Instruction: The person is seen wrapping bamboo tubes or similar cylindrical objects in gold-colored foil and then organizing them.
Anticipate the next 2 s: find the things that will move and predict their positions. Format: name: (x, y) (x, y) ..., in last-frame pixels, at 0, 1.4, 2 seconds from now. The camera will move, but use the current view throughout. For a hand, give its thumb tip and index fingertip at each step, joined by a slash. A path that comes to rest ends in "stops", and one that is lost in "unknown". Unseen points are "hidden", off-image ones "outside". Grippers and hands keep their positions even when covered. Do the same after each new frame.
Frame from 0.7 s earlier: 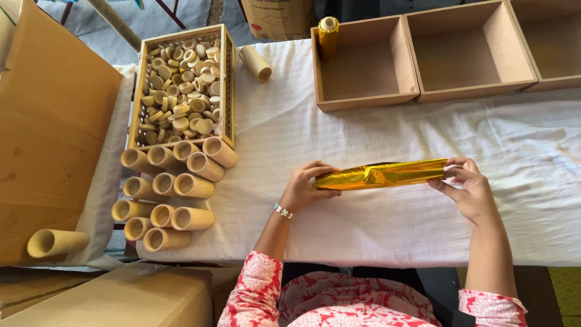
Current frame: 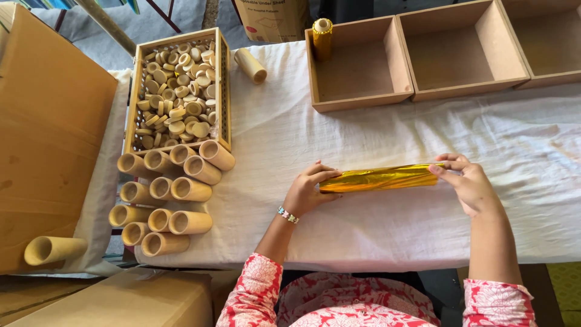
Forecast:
right hand: (433, 171)/(431, 169) (348, 185)/(345, 166) (354, 187)/(351, 169)

